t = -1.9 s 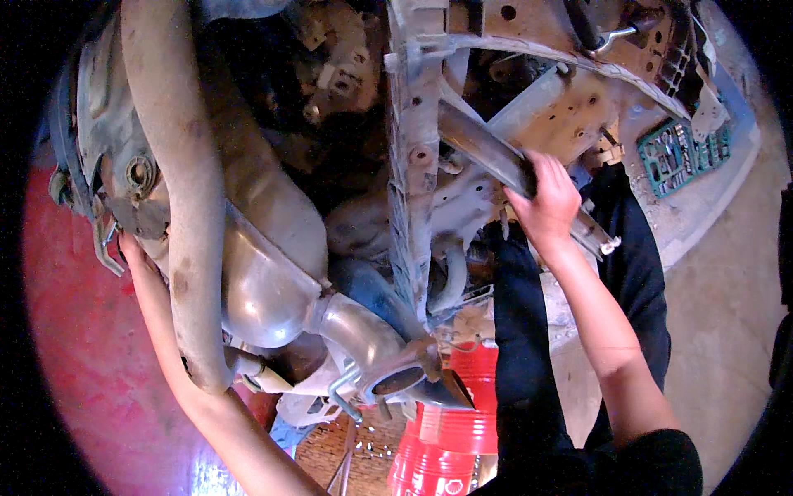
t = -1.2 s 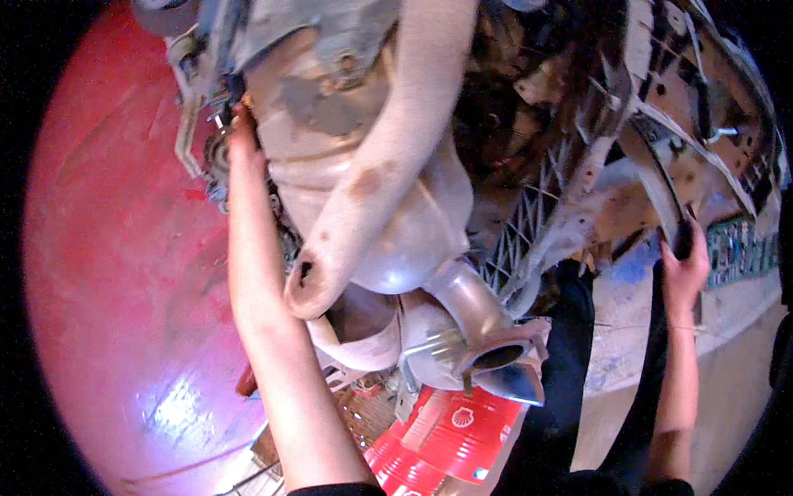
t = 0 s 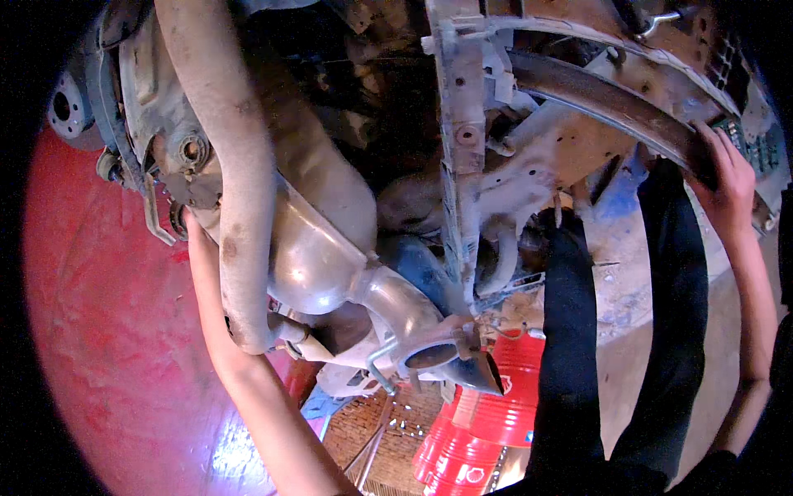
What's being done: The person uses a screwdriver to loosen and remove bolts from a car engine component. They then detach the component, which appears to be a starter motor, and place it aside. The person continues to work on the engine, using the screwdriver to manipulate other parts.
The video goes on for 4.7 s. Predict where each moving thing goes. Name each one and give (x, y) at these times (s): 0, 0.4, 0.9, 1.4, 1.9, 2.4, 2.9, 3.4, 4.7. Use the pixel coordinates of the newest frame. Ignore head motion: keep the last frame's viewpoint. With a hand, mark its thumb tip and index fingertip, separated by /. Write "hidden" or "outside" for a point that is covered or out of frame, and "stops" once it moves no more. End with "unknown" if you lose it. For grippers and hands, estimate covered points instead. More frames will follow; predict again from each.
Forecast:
long dark metal rail: (644, 124) (631, 104) (604, 130) (589, 113) (662, 162) (664, 131) (667, 146) (635, 111) hidden
ribbed silver muffler with flanged pipe: (304, 211) (304, 211) (304, 211) (304, 211) (278, 192) (277, 244) (266, 238) (287, 225) (249, 241)
left hand: (201, 232)/(196, 226) (206, 214)/(202, 214) (367, 339)/(378, 321) (413, 226)/(428, 227) (388, 270)/(421, 284) (352, 350)/(385, 374) (365, 335)/(405, 358) (363, 331)/(395, 344) (370, 365)/(397, 331)
right hand: (696, 168)/(701, 125) (658, 137)/(657, 89) (623, 162)/(638, 129) (615, 143)/(622, 125) (695, 178)/(695, 160) (685, 154)/(689, 130) (696, 177)/(698, 152) (657, 125)/(648, 99) (379, 10)/(379, 14)

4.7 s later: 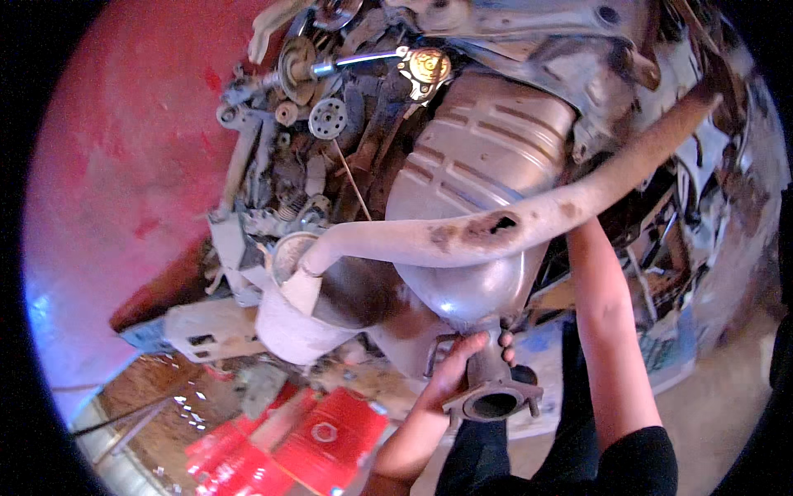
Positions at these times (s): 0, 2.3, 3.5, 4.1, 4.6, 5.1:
ribbed silver muffler with flanged pipe: (481, 192) (561, 191) (560, 193) (548, 205) (486, 245) (486, 245)
small engine component with round brass cap: (425, 68) (454, 55) hidden (443, 107) (419, 96) (448, 104)
left hand: (484, 338)/(502, 324) (569, 347)/(577, 339) (569, 338)/(572, 331) (560, 338)/(556, 320) (422, 127)/(396, 126) (456, 92)/(439, 102)
right hand: (576, 161)/(568, 157) (461, 57)/(416, 35) (452, 87)/(404, 82) (477, 144)/(427, 118) (449, 158)/(415, 135) (431, 173)/(435, 144)

